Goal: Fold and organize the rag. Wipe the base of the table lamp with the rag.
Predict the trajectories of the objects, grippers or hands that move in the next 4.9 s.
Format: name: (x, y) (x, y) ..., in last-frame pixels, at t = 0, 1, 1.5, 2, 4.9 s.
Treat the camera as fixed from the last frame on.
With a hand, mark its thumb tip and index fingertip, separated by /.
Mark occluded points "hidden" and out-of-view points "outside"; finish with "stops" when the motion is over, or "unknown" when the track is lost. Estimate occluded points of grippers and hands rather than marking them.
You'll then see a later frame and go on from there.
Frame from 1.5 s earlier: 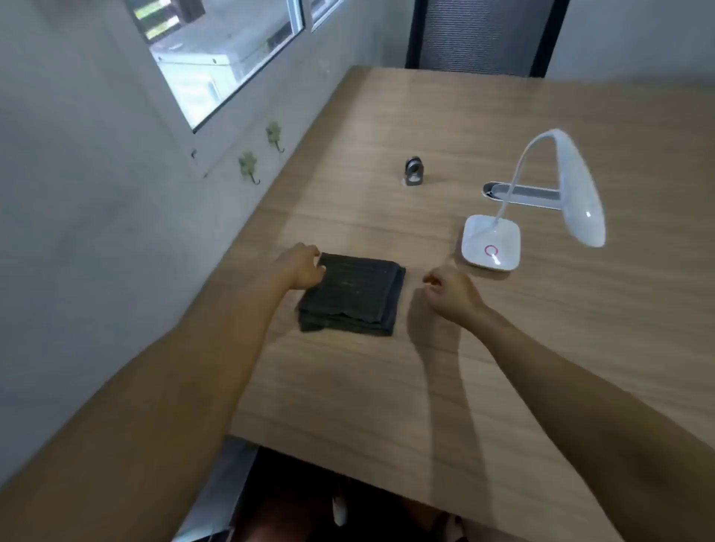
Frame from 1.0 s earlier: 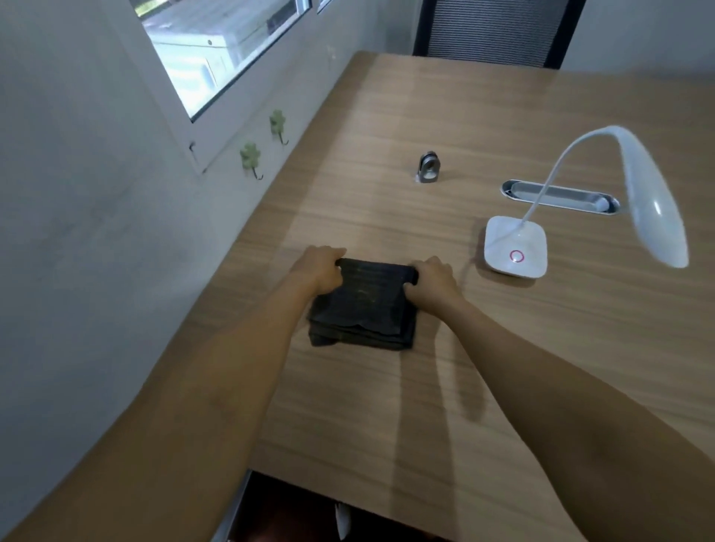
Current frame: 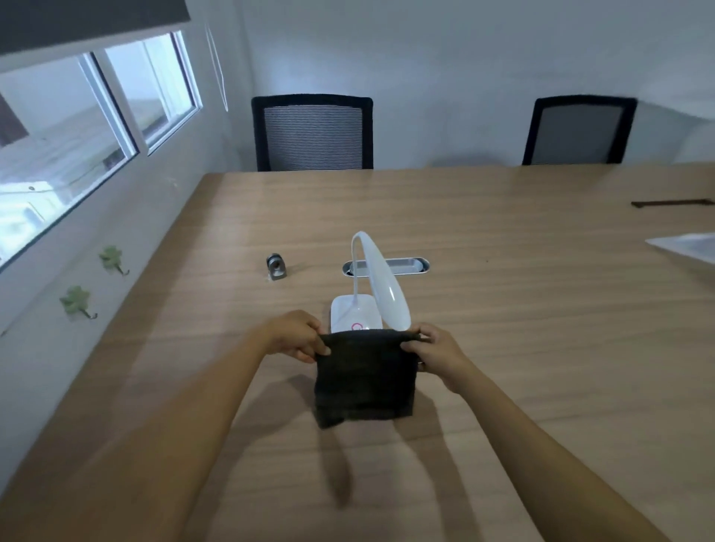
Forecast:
dark gray rag: (366, 374) (362, 388) (364, 400) (368, 386) hidden
left hand: (325, 351)/(324, 344) (322, 371)/(320, 363) (320, 377)/(320, 373) (331, 376)/(319, 372) (344, 342)/(336, 297)
right hand: (404, 347)/(402, 339) (407, 368)/(400, 358) (407, 379)/(402, 374) (404, 369)/(409, 375) unknown

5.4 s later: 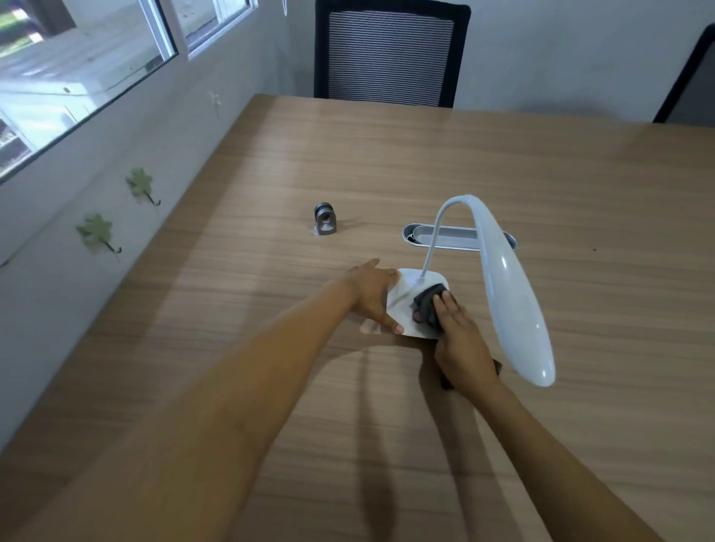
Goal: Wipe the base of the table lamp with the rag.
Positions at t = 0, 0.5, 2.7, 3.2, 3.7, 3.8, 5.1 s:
dark gray rag: hidden (429, 332) hidden (431, 284) (431, 318) (429, 320) (428, 291)
left hand: (399, 330)/(395, 269) (400, 329)/(396, 269) (401, 329)/(394, 269) (403, 329)/(392, 270) (405, 332)/(392, 274) (404, 331)/(393, 277) (417, 357)/(388, 311)

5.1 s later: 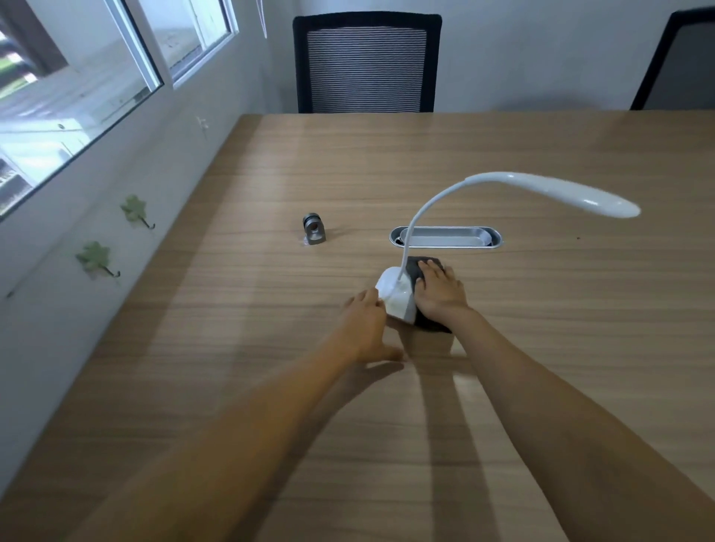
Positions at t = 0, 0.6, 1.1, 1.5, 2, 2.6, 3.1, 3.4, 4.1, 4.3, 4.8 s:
dark gray rag: (417, 291) (414, 293) (420, 300) (429, 293) (435, 301) (439, 314) (442, 299) (443, 303) (440, 303) (439, 292) (452, 359)
white gooseneck table lamp: (400, 294) (402, 310) (402, 308) (417, 310) (417, 301) (419, 301) (420, 302) (420, 301) (418, 300) (417, 300) (424, 296)
left hand: (408, 355)/(379, 313) (389, 321)/(384, 292) (399, 334)/(377, 315) (411, 334)/(402, 286) (415, 330)/(403, 282) (416, 330)/(405, 283) (418, 330)/(404, 282) (417, 331)/(403, 285) (418, 331)/(403, 284) (418, 330)/(403, 284) (413, 320)/(400, 284)
right hand: (420, 278)/(421, 261) (416, 290)/(406, 275) (417, 321)/(427, 295) (437, 303)/(428, 282) (436, 312)/(442, 288) (440, 329)/(447, 301) (445, 304)/(451, 283) (449, 310)/(452, 288) (442, 330)/(445, 298) (439, 315)/(442, 289) (491, 344)/(489, 328)

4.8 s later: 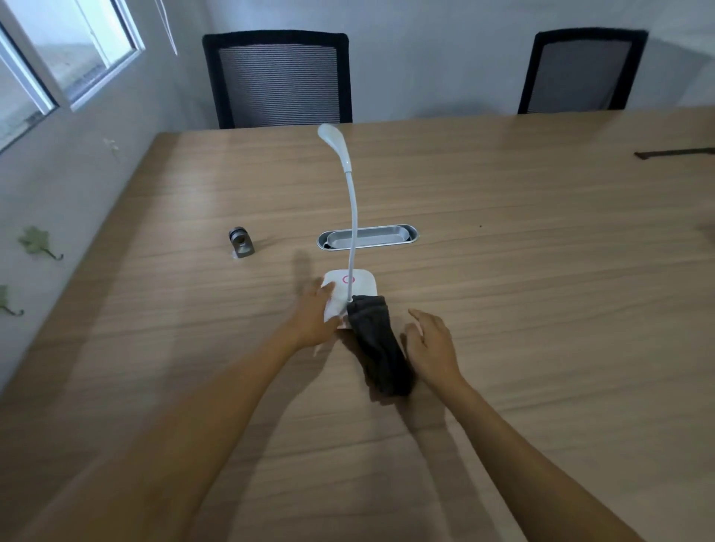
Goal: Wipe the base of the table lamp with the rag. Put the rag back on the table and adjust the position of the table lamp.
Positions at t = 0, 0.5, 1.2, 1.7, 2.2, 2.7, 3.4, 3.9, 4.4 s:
dark gray rag: (379, 345) (372, 358) (180, 425) (135, 460) (186, 408) stops
white gooseneck table lamp: (349, 293) (348, 297) (348, 297) (348, 297) (348, 297) (346, 298) (339, 306) (334, 308) (324, 306)
left hand: (341, 316)/(328, 285) (367, 336)/(363, 338) (212, 369)/(182, 384) (177, 381)/(144, 366) (341, 340)/(333, 306) (353, 342)/(329, 309) (304, 307)/(305, 285) (325, 339)/(316, 316) (313, 333)/(304, 314)
right hand: (409, 327)/(408, 314) (385, 358)/(384, 361) (235, 386)/(240, 378) (219, 402)/(230, 398) (392, 302)/(391, 285) (388, 305)/(363, 278) (359, 345)/(346, 329) (377, 327)/(360, 297) (365, 350)/(353, 320)

